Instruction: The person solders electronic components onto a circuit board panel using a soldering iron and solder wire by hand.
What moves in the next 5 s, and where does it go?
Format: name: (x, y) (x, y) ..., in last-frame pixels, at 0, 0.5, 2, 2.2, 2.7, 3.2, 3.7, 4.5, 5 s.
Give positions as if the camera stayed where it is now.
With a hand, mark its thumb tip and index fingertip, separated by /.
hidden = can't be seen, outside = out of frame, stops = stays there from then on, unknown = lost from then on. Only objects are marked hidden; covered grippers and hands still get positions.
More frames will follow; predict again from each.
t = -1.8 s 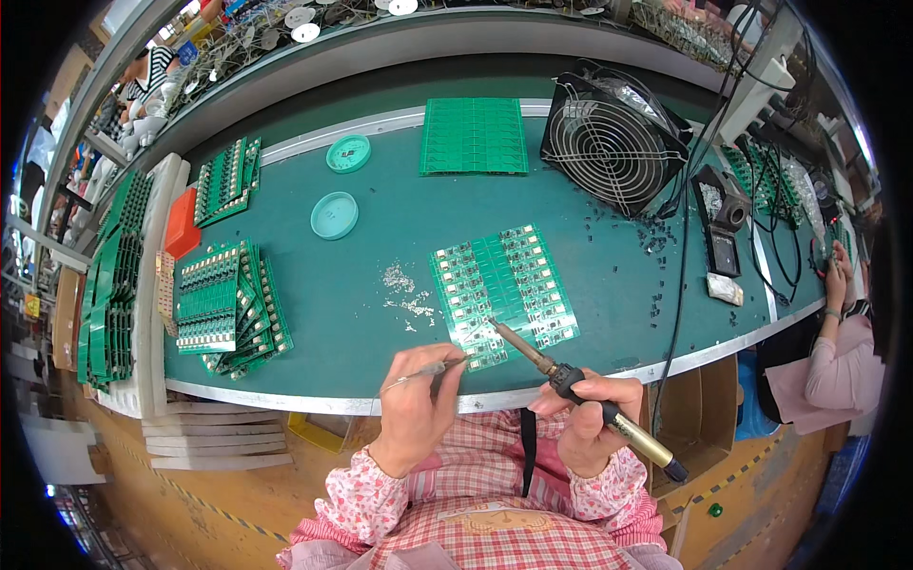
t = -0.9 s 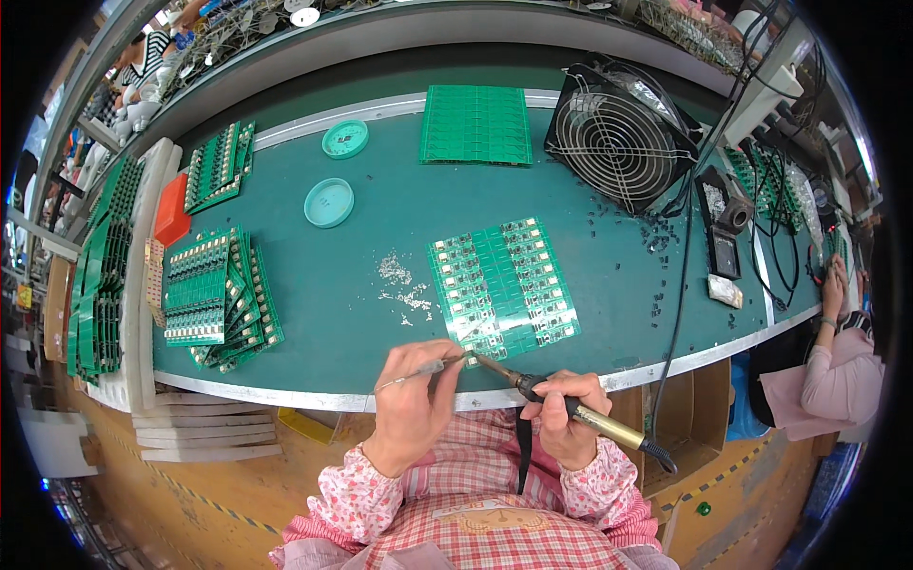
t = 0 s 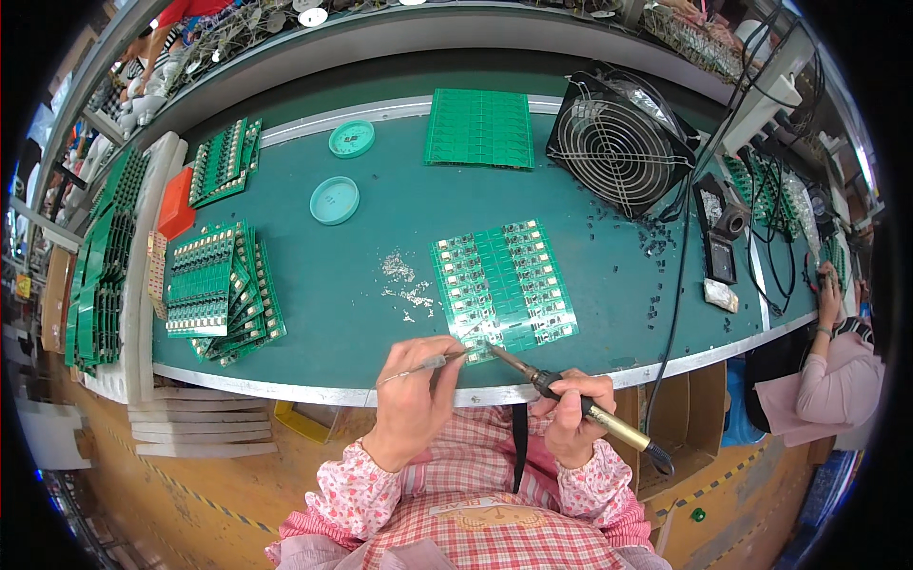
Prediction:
soldering iron: (568, 396) (575, 381) (590, 378) (592, 396) (594, 405) (593, 410) (577, 418) (557, 419) (544, 424)
metal tweezers: (432, 362) (408, 350) (390, 337) (411, 365) (428, 373) stops
thin solder wire: (401, 375) (380, 363) (368, 346) (385, 373) (395, 382) stops
left hand: (453, 362)/(454, 349) (436, 354)/(432, 344) (423, 334)/(422, 326) (435, 366)/(437, 354) (451, 371)/(453, 360) unknown
right hand: (556, 392)/(556, 385) (554, 375)/(555, 364) (576, 379)/(577, 364) (584, 399)/(583, 383) (586, 410)/(586, 391) (585, 418)/(583, 397) (566, 444)/(569, 415) (544, 419)/(546, 410) (520, 425)/(528, 416)

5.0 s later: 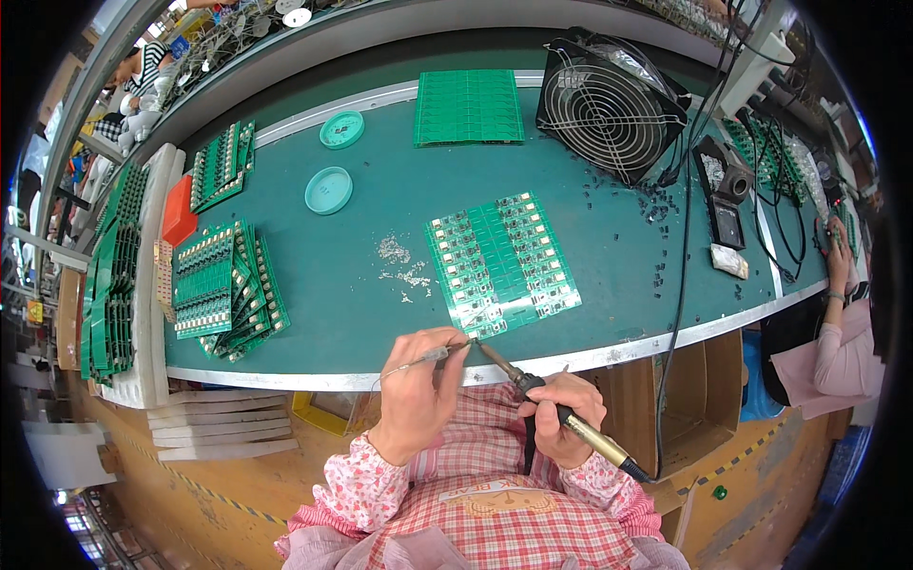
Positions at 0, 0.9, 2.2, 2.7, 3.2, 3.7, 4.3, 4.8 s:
soldering iron: (551, 400) (558, 398) (614, 353) (620, 324) (687, 301) (705, 235) (578, 267) (542, 289)
green circuit board panel with components: (502, 265) (502, 265) (502, 265) (502, 265) (561, 242) (573, 356) (539, 335) (499, 327)
metal tweezers: (437, 353) (436, 351) (410, 350) (449, 335) (429, 343) (365, 336) (482, 289) (412, 294)
thin solder wire: (402, 366) (403, 363) (387, 360) (406, 352) (424, 343) (365, 350) (445, 321) (375, 319)
left hand: (456, 350)/(457, 338) (457, 351)/(459, 336) (448, 357)/(445, 341) (467, 348)/(466, 334) (458, 357)/(452, 341) (399, 341)/(402, 325) (489, 314)/(482, 296) (422, 303)/(415, 283)
right hand: (526, 402)/(534, 393) (544, 404)/(545, 388) (592, 356)/(604, 336) (591, 318)/(615, 291) (660, 320)/(674, 285) (667, 258)/(675, 222) (560, 294)/(559, 261) (525, 330)/(529, 289)

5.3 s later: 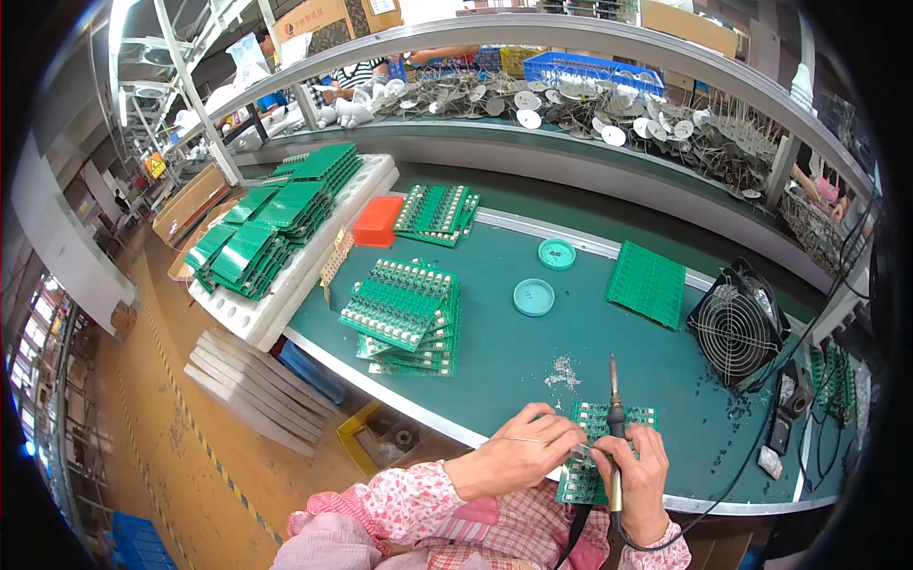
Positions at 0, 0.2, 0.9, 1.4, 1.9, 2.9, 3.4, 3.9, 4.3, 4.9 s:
soldering iron: (616, 435) (601, 437) (657, 454) (648, 440) (665, 452) (659, 453) (660, 450) (661, 453) (659, 451) (670, 450)
metal tweezers: (582, 447) (566, 451) (507, 405) (479, 370) (515, 401) (488, 370) (489, 369) (489, 369) (519, 388) (553, 414)
thin solder wire: (531, 440) (515, 436) (488, 407) (466, 373) (496, 407) (470, 378) (472, 378) (474, 378) (499, 394) (527, 420)
left hand: (558, 459)/(579, 442) (548, 456)/(567, 438) (523, 419)/(524, 407) (497, 382)/(498, 371) (530, 412)/(531, 397) (507, 381)/(506, 371) unknown
right hand: (593, 457)/(602, 445) (578, 456)/(588, 444) (627, 465)/(646, 444) (617, 459)/(639, 434) (640, 471)/(657, 449) (634, 464)/(650, 442) (634, 462)/(651, 441) (635, 463)/(650, 443) (631, 465)/(648, 442) (642, 462)/(659, 437)

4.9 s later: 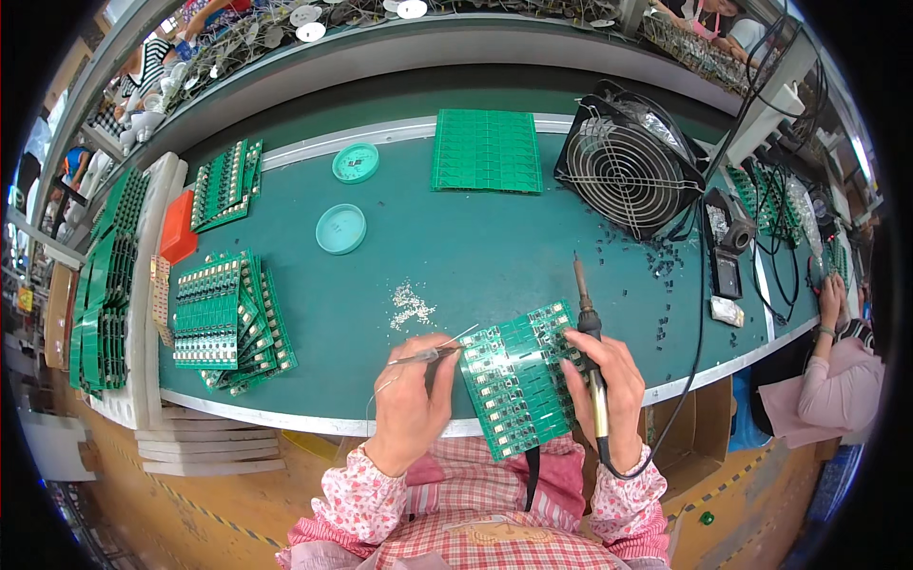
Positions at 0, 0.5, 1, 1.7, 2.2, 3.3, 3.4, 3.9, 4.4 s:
soldering iron: (592, 346) (590, 363) (592, 392) (584, 397) (575, 395) (551, 396) (554, 395) (572, 395) (555, 389)
right hand: (563, 368)/(570, 337) (572, 377)/(573, 352) (569, 401)/(579, 384) (576, 414)/(585, 389) (565, 400)/(575, 385) (527, 397)/(532, 387) (531, 395)/(537, 385) (556, 395)/(562, 385) (532, 391)/(538, 377)

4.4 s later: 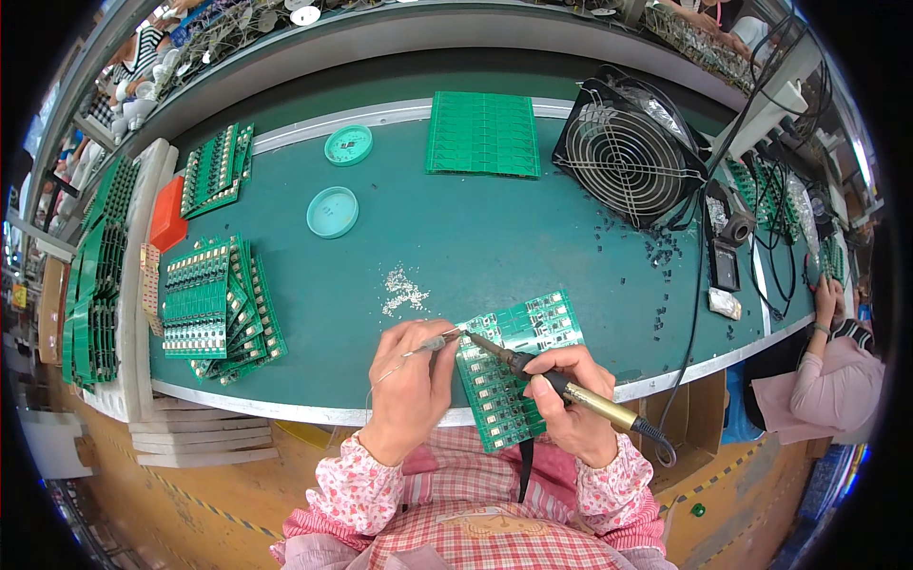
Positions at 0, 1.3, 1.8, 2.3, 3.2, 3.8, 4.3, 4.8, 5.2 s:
soldering iron: (552, 379) (771, 321) (640, 380) (565, 355) (592, 358) (560, 362) (585, 362) stops
metal tweezers: (434, 343) (412, 342) (436, 337) (445, 340) (442, 340) (375, 342) (378, 350) stops
thin solder wire: (399, 361) (387, 353) (403, 353) (406, 359) (406, 356) (355, 359) stops
left hand: (449, 345)/(451, 332) (437, 343)/(440, 333) (449, 341)/(453, 330) (456, 345)/(455, 333) (455, 344)/(454, 333) (403, 347)/(398, 336) (403, 351)/(401, 342) stops
right hand: (528, 381)/(534, 366) (768, 309)/(772, 299) (638, 369)/(628, 366) (546, 345)/(547, 344) (577, 350)/(578, 338) (537, 373)/(545, 351) (562, 368)/(573, 349) unknown

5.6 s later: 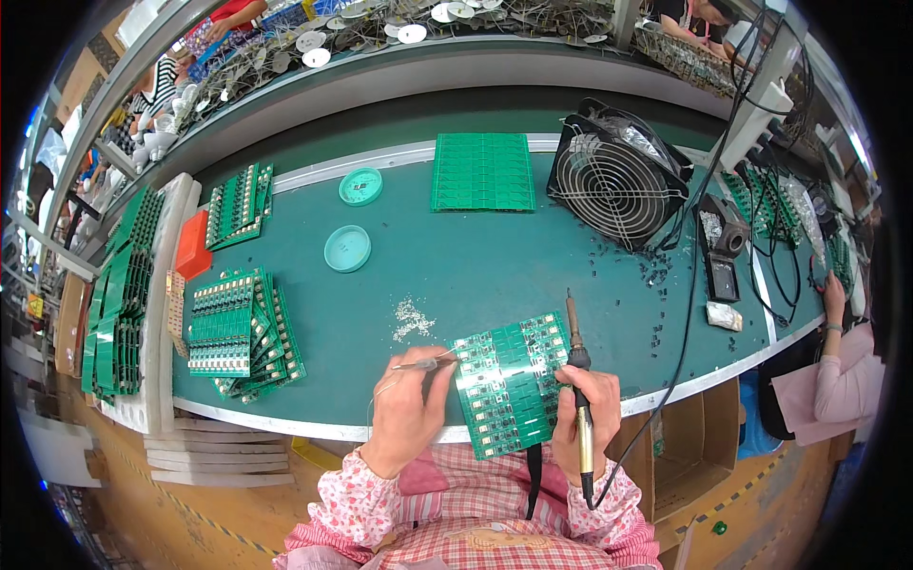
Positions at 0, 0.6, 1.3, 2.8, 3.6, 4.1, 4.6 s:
soldering iron: (581, 382) (582, 383) (579, 384) (553, 401) (540, 413) (571, 393) (589, 377)
metal tweezers: (425, 363) (431, 363) (441, 356) (446, 355) (451, 350) (446, 342) (429, 356)
right hand: (559, 389)/(569, 371) (557, 390)/(567, 370) (559, 392)/(569, 374) (534, 397)/(535, 391) (516, 408)/(518, 398) (550, 393)/(551, 384) (587, 376)/(581, 366)

